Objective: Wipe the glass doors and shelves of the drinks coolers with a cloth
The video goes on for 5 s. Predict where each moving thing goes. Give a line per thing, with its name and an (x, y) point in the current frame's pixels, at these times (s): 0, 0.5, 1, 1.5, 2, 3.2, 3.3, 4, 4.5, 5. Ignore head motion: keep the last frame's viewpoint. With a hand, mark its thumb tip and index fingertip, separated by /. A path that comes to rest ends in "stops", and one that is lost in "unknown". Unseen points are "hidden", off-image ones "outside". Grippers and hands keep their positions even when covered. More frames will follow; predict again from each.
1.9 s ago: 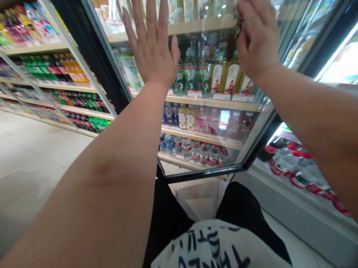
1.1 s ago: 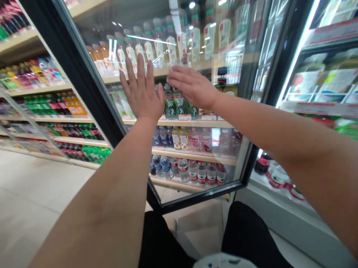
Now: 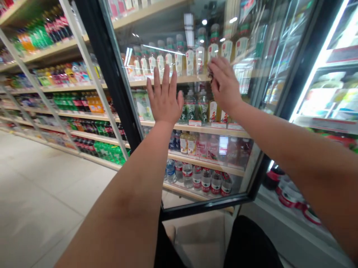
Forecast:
small patterned white cloth: (211, 71) (198, 72) (193, 68) (202, 70) (201, 93) (208, 96) (207, 96) (201, 92) (197, 90) (204, 101)
left hand: (184, 94)/(178, 70) (183, 94)/(176, 72) (182, 94)/(174, 71) (180, 93)/(174, 71) (180, 94)/(178, 71) (185, 100)/(179, 71) (185, 102)/(178, 71) (194, 108)/(200, 92) (195, 87)/(201, 84) (200, 109)/(207, 96)
right hand: (210, 83)/(200, 68) (201, 77)/(188, 63) (198, 72)/(186, 57) (202, 81)/(192, 67) (205, 98)/(194, 89) (211, 105)/(200, 96) (211, 106)/(201, 97) (214, 91)/(214, 70) (218, 96)/(217, 77) (219, 96)/(216, 79)

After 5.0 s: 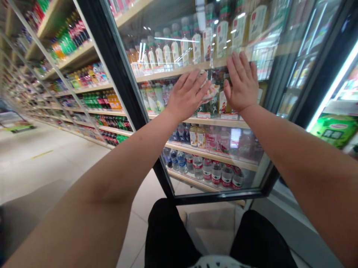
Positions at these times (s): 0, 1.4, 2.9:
small patterned white cloth: (209, 89) (184, 39) (207, 87)
left hand: (204, 99)/(212, 83) (186, 57)/(197, 47) (197, 99)/(216, 85)

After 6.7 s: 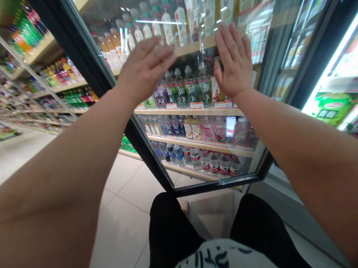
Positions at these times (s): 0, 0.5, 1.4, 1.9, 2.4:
small patterned white cloth: (166, 51) hidden hidden (194, 39) (192, 56)
left hand: (170, 76)/(180, 66) (151, 36)/(155, 9) (186, 33)/(190, 11) (191, 57)/(200, 45) (185, 67)/(193, 60)

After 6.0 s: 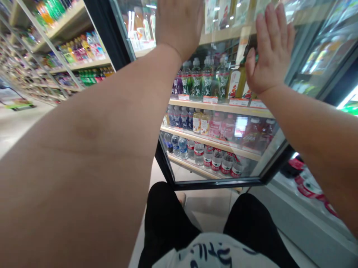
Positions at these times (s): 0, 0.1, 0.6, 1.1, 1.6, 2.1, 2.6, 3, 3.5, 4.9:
small patterned white cloth: hidden hidden (227, 11) (233, 16) (238, 22) hidden hidden hidden (221, 67) hidden
left hand: (197, 18)/outside (202, 25)/outside (206, 31)/(228, 5) (206, 30)/(231, 0) (219, 37)/(238, 21) (221, 38)/(237, 17) (222, 36)/(242, 8) (216, 36)/(235, 10) (199, 77)/(222, 66) (219, 42)/(227, 25)

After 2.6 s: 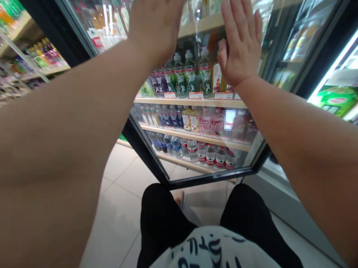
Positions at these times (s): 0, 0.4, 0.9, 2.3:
left hand: (189, 28)/outside (185, 28)/outside (172, 74)/(193, 61) (182, 35)/(192, 16)

